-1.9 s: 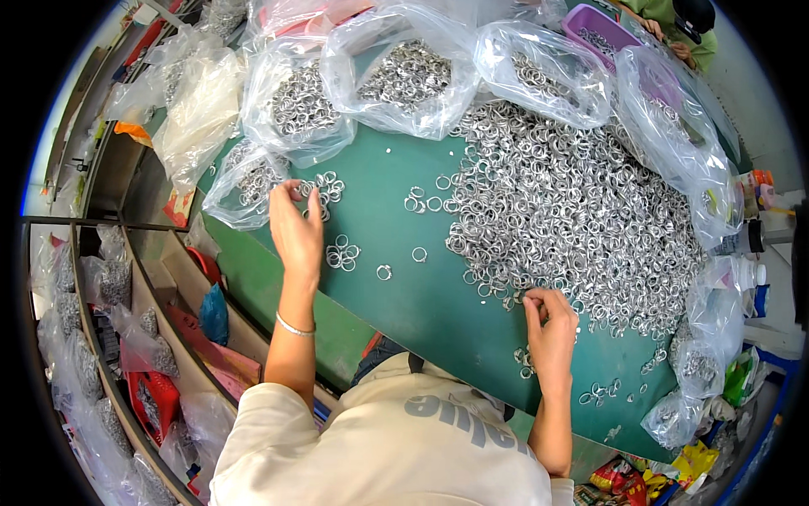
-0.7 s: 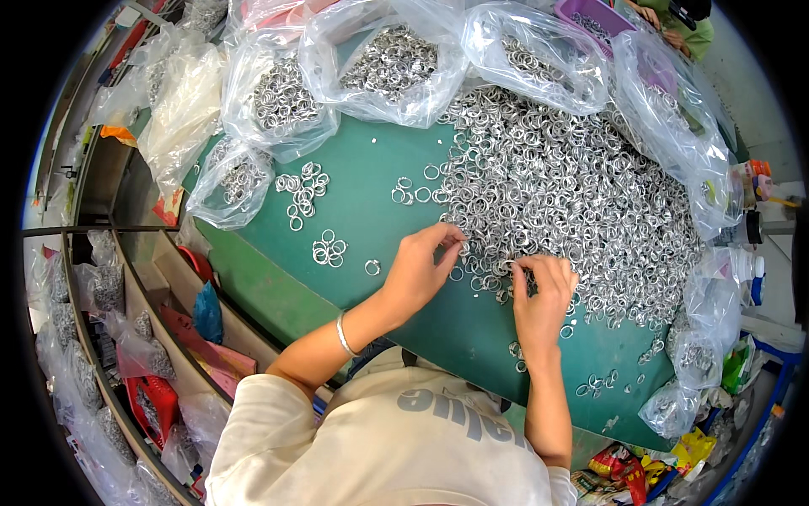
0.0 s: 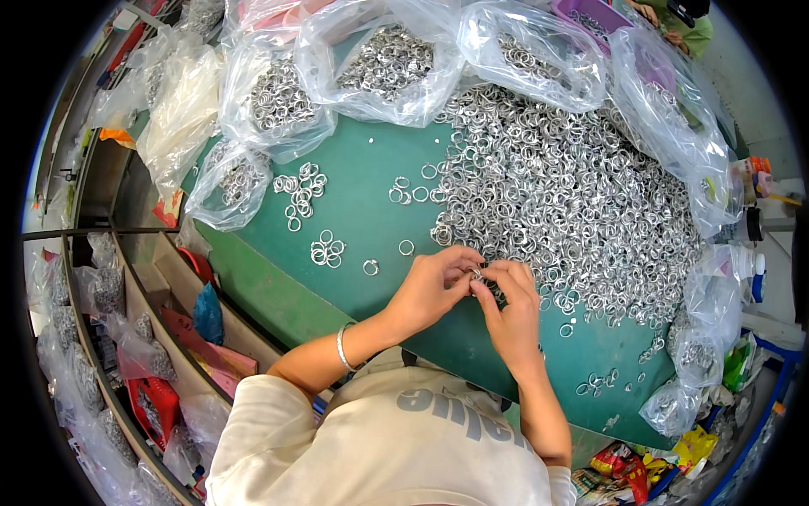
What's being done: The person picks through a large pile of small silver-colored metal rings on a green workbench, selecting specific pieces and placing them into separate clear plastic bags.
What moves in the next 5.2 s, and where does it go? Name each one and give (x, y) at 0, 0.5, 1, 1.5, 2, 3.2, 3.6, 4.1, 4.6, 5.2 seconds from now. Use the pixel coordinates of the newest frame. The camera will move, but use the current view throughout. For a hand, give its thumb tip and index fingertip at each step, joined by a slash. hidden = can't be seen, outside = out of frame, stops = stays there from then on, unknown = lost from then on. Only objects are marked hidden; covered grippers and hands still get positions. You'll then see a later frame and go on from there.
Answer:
handful of silver rings: (477, 273) (474, 282) (545, 239) (547, 234) (541, 242) (524, 227) (548, 248) hidden hidden (562, 279)
left hand: (468, 275)/(477, 260) (474, 281)/(491, 260) (486, 211)/(499, 194) (498, 190)/(500, 179) (485, 208)/(481, 197) (469, 200)/(468, 195) (475, 212)/(468, 200) (473, 201)/(471, 192) (474, 199)/(472, 195) (474, 217)/(463, 200)
right hand: (474, 286)/(483, 274) (484, 288)/(490, 283) (540, 248)/(548, 232) (537, 235)/(541, 220) (529, 249)/(540, 230) (527, 227)/(529, 221) (550, 250)/(546, 237) (591, 277)/(585, 253) (561, 264)/(562, 257) (567, 277)/(559, 257)

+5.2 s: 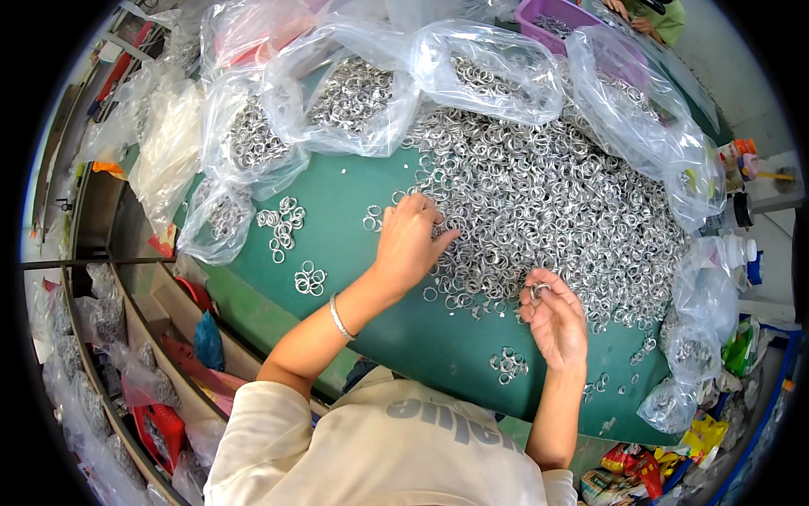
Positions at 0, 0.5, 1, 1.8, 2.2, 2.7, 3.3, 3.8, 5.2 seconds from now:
thin silver ring: hidden (382, 273) (382, 273) (382, 273) (382, 273) (382, 273) (382, 273) hidden (400, 303)
handful of silver rings: (538, 291) (501, 297) (479, 314) (450, 282) (345, 258) hidden hidden hidden hidden
left hand: (449, 236)/(437, 221) (467, 283)/(469, 273) (441, 223)/(448, 215) (445, 300)/(444, 267) (332, 235)/(349, 230) (315, 225)/(319, 210) (402, 205)/(403, 197) (295, 227)/(292, 219) (404, 316)/(406, 307)
right hand: (544, 289)/(534, 270) (510, 290)/(494, 275) (484, 300)/(469, 286) (466, 264)/(442, 256) (397, 301)/(395, 266) (463, 272)/(463, 251) (433, 256)/(438, 251) (329, 229)/(326, 214) (431, 324)/(432, 315)

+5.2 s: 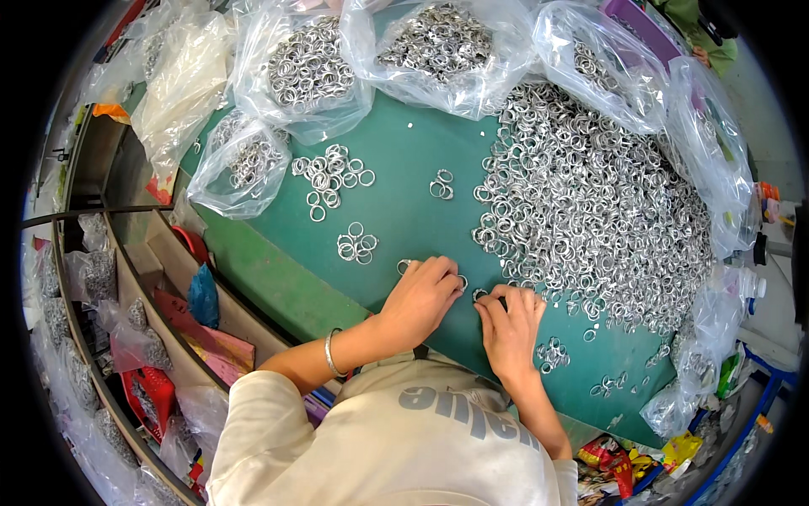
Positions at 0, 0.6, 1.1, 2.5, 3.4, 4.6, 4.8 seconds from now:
thin silver ring: (460, 282) (467, 301) hidden hidden hidden hidden hidden
left hand: (454, 294)/(460, 285) (460, 315)/(466, 307) (401, 277)/(411, 257) (374, 245)/(367, 220) (500, 317)/(507, 314) (532, 367)/(557, 350) (528, 367)/(551, 355)
right hand: (480, 306)/(484, 297) (474, 315)/(477, 296) (479, 313)/(482, 297) (528, 273)/(537, 261) (516, 342)/(521, 327) (604, 353)/(605, 351) (606, 345)/(610, 342)

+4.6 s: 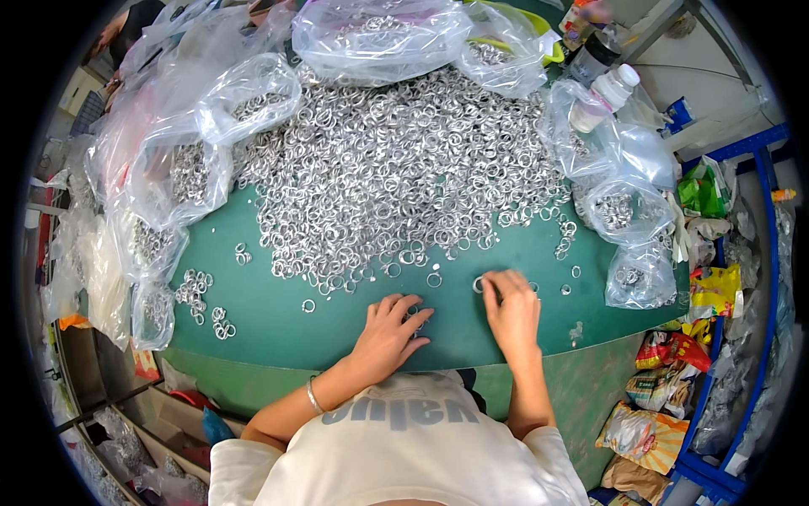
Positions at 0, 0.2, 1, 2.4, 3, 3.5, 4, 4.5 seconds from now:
small bunch of silver rings: hidden hidden hidden hidden (419, 247) (421, 242) (414, 249) (167, 171)
left hand: (422, 340)/(429, 311) (421, 342)/(429, 319) (380, 255)/(382, 231) (432, 227)/(430, 217) (411, 243)/(418, 233) (417, 245)/(421, 233) (410, 255)/(418, 239) (180, 181)/(169, 166)
right hand: (485, 282)/(487, 279) (489, 273)/(491, 267) (436, 268)/(446, 243) (460, 235)/(461, 229) (450, 254)/(452, 245) (442, 230)/(444, 222) (431, 239)/(429, 231) (433, 257)/(427, 239)

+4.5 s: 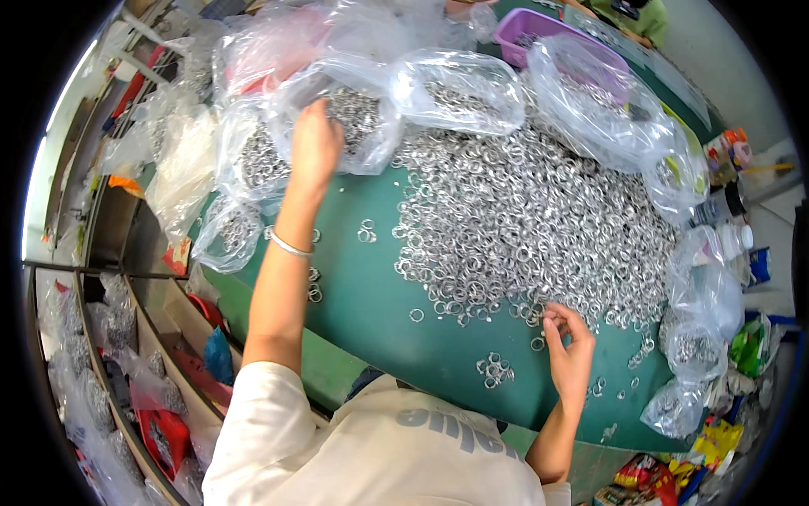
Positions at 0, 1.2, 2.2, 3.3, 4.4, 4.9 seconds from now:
tangled clump of silver rings: hidden hidden hidden (548, 291) (547, 320) (549, 323)
left hand: (339, 123)/(332, 102) (515, 245)/(530, 232) (540, 319)/(561, 300) (539, 293)/(545, 285) (535, 324)/(545, 312) (536, 327)/(552, 311)
right hand: (546, 324)/(550, 306) (575, 358)/(585, 347) (578, 349)/(587, 336) (546, 301)/(550, 295) (551, 323)/(546, 312) (550, 331)/(552, 319)

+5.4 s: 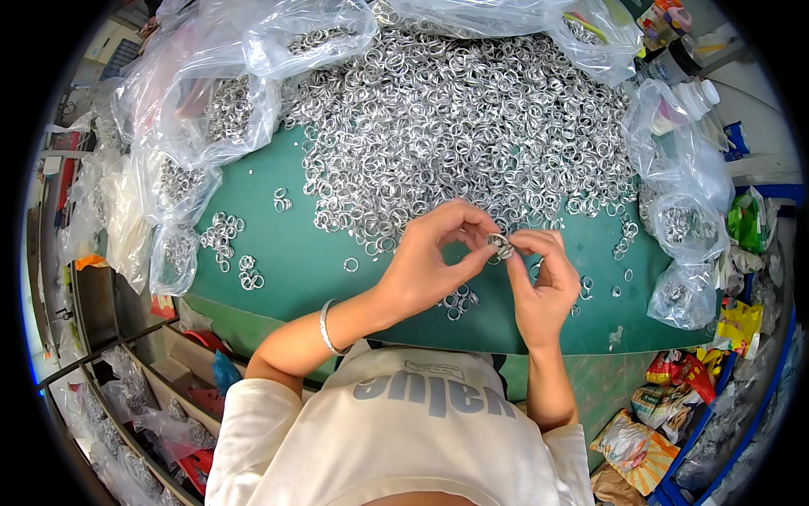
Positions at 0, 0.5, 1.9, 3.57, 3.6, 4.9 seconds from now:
tangled clump of silver rings: (499, 245) (490, 254) (492, 297) (496, 311) (498, 308) (483, 301)
left hand: (488, 252)/(492, 232) (484, 241)/(490, 234) (479, 304)/(489, 284) (463, 311)/(492, 297) (465, 312)/(493, 296) (469, 299)/(488, 293)
right hand: (505, 252)/(510, 239) (489, 270)/(499, 257) (501, 298)/(506, 289) (499, 313)/(500, 299) (499, 313)/(501, 297) (489, 304)/(489, 301)

